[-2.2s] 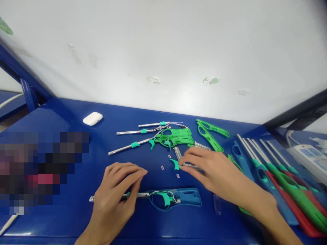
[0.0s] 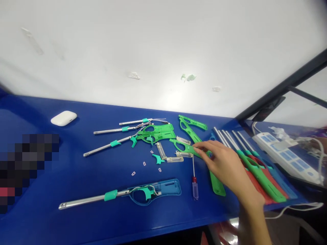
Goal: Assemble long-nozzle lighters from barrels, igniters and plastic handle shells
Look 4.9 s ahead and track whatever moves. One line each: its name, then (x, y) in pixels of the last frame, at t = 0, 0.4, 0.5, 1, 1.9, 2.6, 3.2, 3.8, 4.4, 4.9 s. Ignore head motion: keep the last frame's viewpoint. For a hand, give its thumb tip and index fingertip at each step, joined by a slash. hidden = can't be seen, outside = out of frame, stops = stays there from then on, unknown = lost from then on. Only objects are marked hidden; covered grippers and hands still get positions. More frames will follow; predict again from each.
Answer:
clear fuel tank: (175, 160) (175, 160) (175, 160) (174, 160) (185, 166) (167, 182) (165, 195) (164, 197) (162, 197) (157, 202)
small pale pink clip: (133, 174) (133, 174) (133, 174) (133, 172) hidden (140, 175) (145, 179) (149, 184) (150, 184) (152, 184)
right hand: (196, 150)/(193, 149) (195, 152)/(194, 146) (195, 152)/(193, 146) (179, 159)/(174, 156) (190, 172)/(181, 163) (166, 186)/(163, 180) (164, 198)/(161, 194) (165, 196)/(161, 191) (163, 197)/(158, 188) (162, 200)/(156, 191)

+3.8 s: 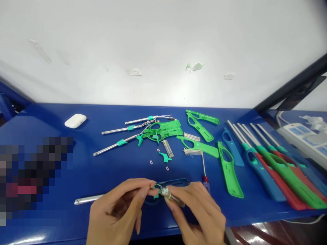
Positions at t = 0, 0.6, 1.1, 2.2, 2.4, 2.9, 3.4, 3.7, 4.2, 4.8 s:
clear fuel tank: (173, 197) (171, 196) (166, 201) (171, 202) (171, 203) (166, 203) (166, 204) (191, 182) (178, 187) (176, 185)
small pale pink clip: (155, 185) (156, 185) (159, 184) (158, 189) (158, 189) (156, 196) (156, 198) (179, 176) hidden hidden
left hand: (147, 187)/(151, 183) (144, 191)/(154, 190) (147, 190)/(155, 189) (148, 193)/(152, 199) (147, 194)/(151, 198) (144, 197)/(136, 228) (139, 200)/(140, 233) (154, 189)/(159, 178) (161, 182)/(166, 182) (154, 188)/(165, 184)
right hand: (172, 197)/(167, 193) (171, 199)/(165, 190) (170, 201)/(162, 192) (171, 202)/(164, 191) (171, 201)/(164, 192) (170, 208)/(160, 195) (170, 209)/(159, 195) (193, 186)/(184, 177) (184, 190)/(174, 185) (180, 187)/(170, 182)

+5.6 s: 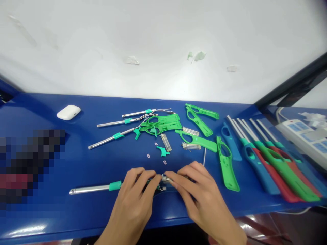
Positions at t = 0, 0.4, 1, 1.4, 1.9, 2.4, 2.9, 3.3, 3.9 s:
left hand: (144, 185)/(160, 177) (149, 181)/(161, 177) (150, 198)/(159, 184) (153, 195)/(161, 185) (152, 193)/(159, 181) (153, 192)/(162, 182) (149, 192)/(163, 186) (151, 196)/(161, 184) (150, 191)/(162, 183)
right hand: (177, 181)/(164, 176) (176, 181)/(165, 174) (175, 183)/(169, 176) (176, 184)/(166, 175) (176, 184)/(168, 177) (179, 183)/(167, 175) (177, 185)/(165, 175) (184, 184)/(166, 174) (211, 179)/(207, 173)

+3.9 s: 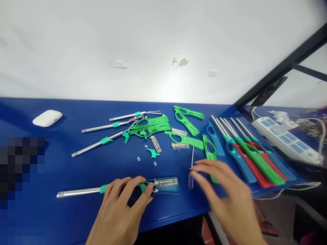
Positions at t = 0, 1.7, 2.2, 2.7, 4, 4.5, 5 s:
blue handle shell half: (216, 140) (216, 137) (212, 136) hidden (149, 188) stops
right hand: (198, 175)/(194, 171) (215, 138)/(220, 139) (208, 134)/(218, 141) unknown

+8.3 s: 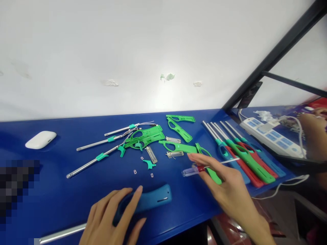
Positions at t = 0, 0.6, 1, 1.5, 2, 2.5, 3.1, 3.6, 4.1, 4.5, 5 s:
blue lighter body with metal barrel: (128, 206) (135, 207) stops
screwdriver with red and clear handle: (204, 167) (182, 162) (187, 169) (184, 202) (179, 197) (180, 192) (218, 190) (187, 185) (180, 183) (167, 185) hidden
small metal screw: hidden hidden (175, 166) (170, 190) hidden hidden hidden hidden hidden hidden hidden
left hand: (141, 211)/(146, 189) (153, 206)/(161, 189) (153, 206)/(162, 189) (154, 207)/(161, 189) (154, 207)/(162, 190) (155, 207)/(162, 189) (154, 206)/(162, 188) (154, 207)/(163, 190) (155, 207)/(163, 189) (155, 207)/(162, 189) (154, 209)/(163, 192)
right hand: (200, 168)/(191, 158) (181, 159)/(175, 158) (183, 164)/(177, 166) (181, 191)/(177, 200) (172, 191)/(178, 200) (172, 190)/(181, 200) (198, 174)/(190, 182) (197, 170)/(190, 172) (195, 179)/(192, 180) (181, 188)/(170, 171) (176, 195)/(165, 191)

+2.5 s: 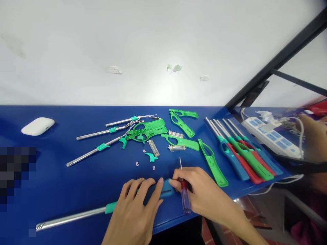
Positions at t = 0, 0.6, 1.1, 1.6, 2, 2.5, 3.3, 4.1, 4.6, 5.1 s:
screwdriver with red and clear handle: (183, 185) (228, 184) (200, 178) (195, 176) (182, 177) hidden hidden hidden (184, 184) (184, 185)
right hand: (173, 182)/(183, 192) (204, 169)/(194, 175) (204, 164)/(197, 165) (203, 173)/(199, 173) (188, 180)/(178, 163) (182, 187)/(175, 183) (183, 185)/(178, 181) (186, 186)/(176, 178) (190, 187)/(178, 176) (191, 186)/(178, 180)

